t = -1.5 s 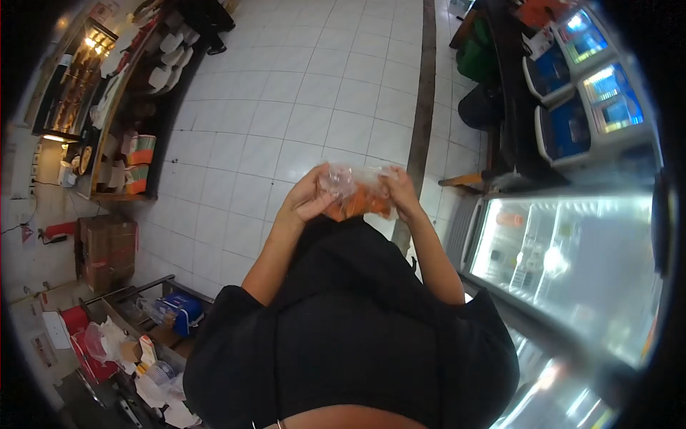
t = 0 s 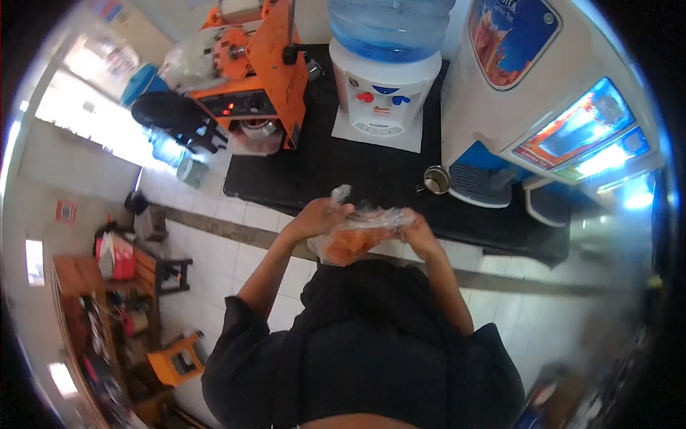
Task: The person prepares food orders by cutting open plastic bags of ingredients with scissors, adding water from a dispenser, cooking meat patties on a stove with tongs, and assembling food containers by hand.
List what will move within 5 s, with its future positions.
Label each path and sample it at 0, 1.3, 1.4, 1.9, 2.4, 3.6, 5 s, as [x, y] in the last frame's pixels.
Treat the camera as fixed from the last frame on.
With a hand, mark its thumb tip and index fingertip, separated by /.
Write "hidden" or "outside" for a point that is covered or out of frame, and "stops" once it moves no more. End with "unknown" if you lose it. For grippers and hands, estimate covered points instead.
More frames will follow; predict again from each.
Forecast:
clear plastic bag of orange ingredients: [354, 236] [364, 159] [367, 160] [364, 153] [366, 162] [356, 146] [368, 149]
left hand: [347, 203]/[335, 212] [342, 115]/[342, 100] [346, 116]/[340, 117] [348, 106]/[346, 116] [348, 112]/[347, 113] [344, 111]/[352, 100] [341, 111]/[350, 97]
right hand: [396, 224]/[390, 216] [390, 127]/[394, 132] [389, 120]/[388, 126] [340, 134]/[347, 125] [363, 126]/[383, 111] [352, 103]/[368, 94] [394, 119]/[396, 124]

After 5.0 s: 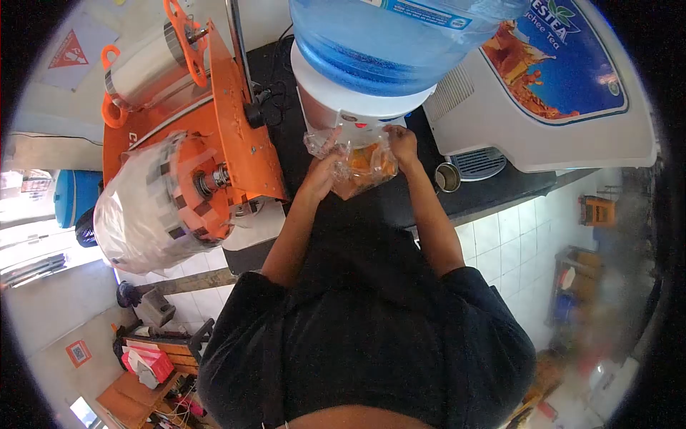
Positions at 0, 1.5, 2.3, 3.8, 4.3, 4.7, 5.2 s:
left hand: [343, 156]/[339, 129] [342, 161]/[338, 131] [309, 162]/[303, 150] [260, 299]/[260, 299] [264, 295]/[263, 293] [321, 203]/[310, 178] [324, 142]/[330, 131]
right hand: [386, 128]/[386, 131] [404, 128]/[393, 123] [428, 140]/[414, 138] [379, 235]/[395, 218] [348, 216]/[358, 211] [378, 173]/[404, 160] [414, 133]/[407, 132]

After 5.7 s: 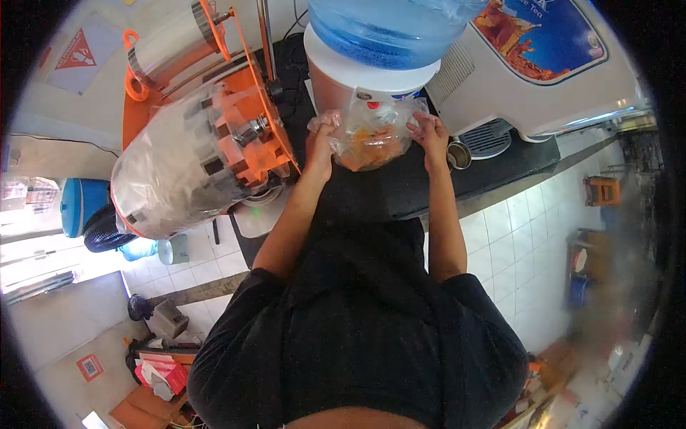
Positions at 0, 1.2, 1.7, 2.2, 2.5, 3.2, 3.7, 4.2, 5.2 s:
left hand: [332, 123]/[334, 114] [327, 203]/[325, 183] [330, 202]/[331, 187] [334, 200]/[335, 185] [338, 203]/[342, 189] [359, 161]/[329, 139] [328, 124]/[329, 113] [330, 127]/[326, 111] [327, 135]/[323, 116]
right hand: [426, 116]/[421, 115] [409, 136]/[426, 120] [411, 137]/[427, 121] [410, 141]/[424, 126] [411, 141]/[426, 125] [381, 115]/[385, 107] [380, 121]/[389, 105] [370, 109]/[378, 104] [379, 101]/[380, 96]

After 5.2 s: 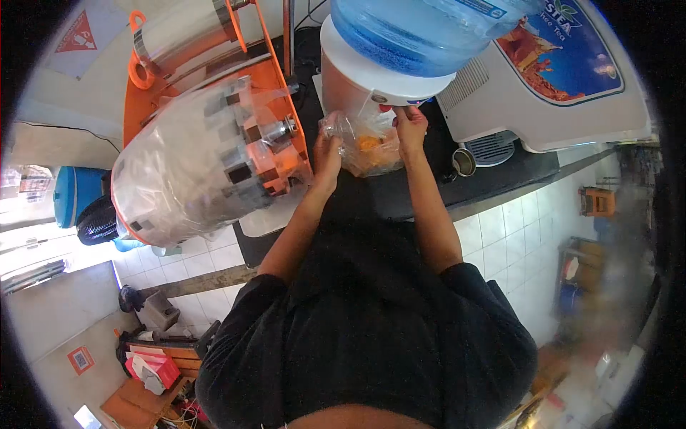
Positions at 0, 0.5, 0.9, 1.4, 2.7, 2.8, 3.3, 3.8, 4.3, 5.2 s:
clear plastic bag of orange ingredients: [370, 146] [375, 148] [378, 148] [382, 152] [361, 176] [361, 178] [361, 167] [379, 174] [339, 164] [355, 150]
left hand: [338, 136]/[336, 115] [339, 137]/[336, 117] [339, 148]/[337, 121] [346, 139]/[344, 117] [347, 152]/[338, 140] [346, 171]/[339, 146] [354, 252]/[361, 240] [379, 196]/[372, 186] [326, 183]/[326, 173] [319, 187]/[320, 161]
right hand: [393, 105]/[393, 99] [414, 112]/[430, 110] [419, 141]/[420, 141] [421, 149]/[423, 152] [401, 148]/[416, 129] [402, 150]/[420, 130] [420, 216]/[430, 200] [454, 242]/[453, 233] [328, 143]/[326, 140] [339, 157]/[342, 150]

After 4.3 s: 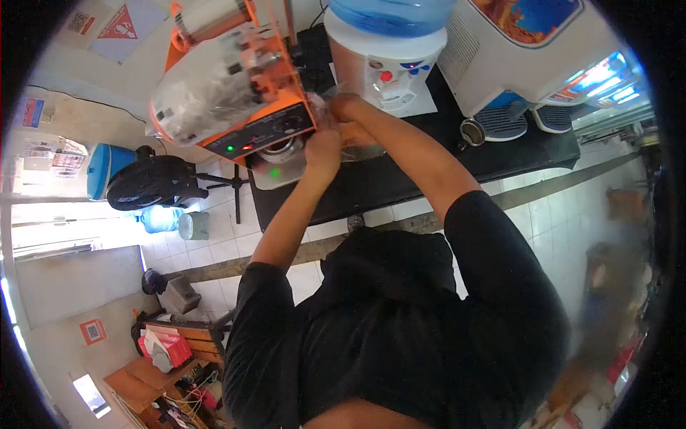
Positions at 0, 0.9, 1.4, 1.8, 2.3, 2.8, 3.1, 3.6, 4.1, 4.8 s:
clear plastic bag of orange ingredients: [352, 135] [369, 127] [367, 130] [365, 138] [358, 132] [355, 135] [355, 135] [355, 135] hidden hidden
left hand: [331, 139]/[332, 131] [326, 144]/[327, 120] [331, 136]/[327, 107] [332, 136]/[331, 131] [329, 147]/[319, 121] [379, 200]/[378, 191] [428, 204]/[418, 190] [532, 244]/[529, 231] [566, 214]/[564, 206] [604, 182]/[601, 175]
right hand: [341, 117]/[339, 114] [354, 134]/[357, 128] [357, 133]/[358, 128] [361, 137]/[362, 134] [373, 147]/[370, 135] [438, 214]/[445, 199] [486, 255]/[495, 244] [543, 299]/[549, 297] [552, 286]/[551, 286] [573, 260]/[571, 261]

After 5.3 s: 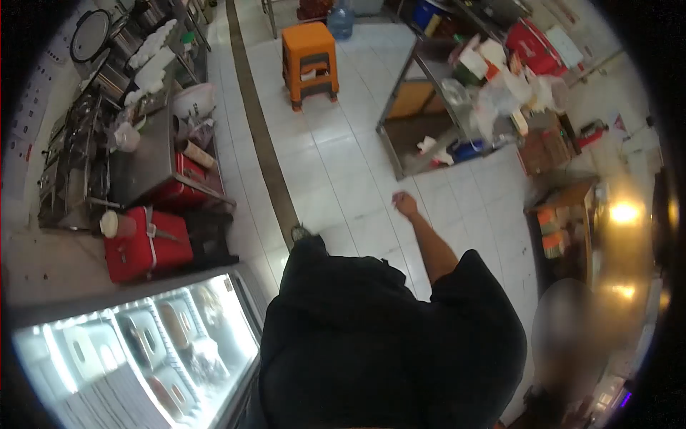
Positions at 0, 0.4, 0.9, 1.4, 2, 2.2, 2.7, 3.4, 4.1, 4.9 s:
left hand: [283, 332]/[280, 331] [194, 116]/[195, 118] [215, 106]/[217, 110] [182, 57]/[184, 59] [184, 29]/[181, 36] [181, 20]/[178, 23] [187, 15]/[183, 20] [221, 4]/[219, 9] outside outside
right hand: [392, 197]/[392, 197] [363, 199]/[363, 202] [293, 58]/[295, 61] [223, 41]/[225, 42] [235, 30]/[239, 31] [251, 36]/[254, 39] [255, 33]/[256, 35] [279, 19]/[281, 23] [354, 32]/[353, 35] outside

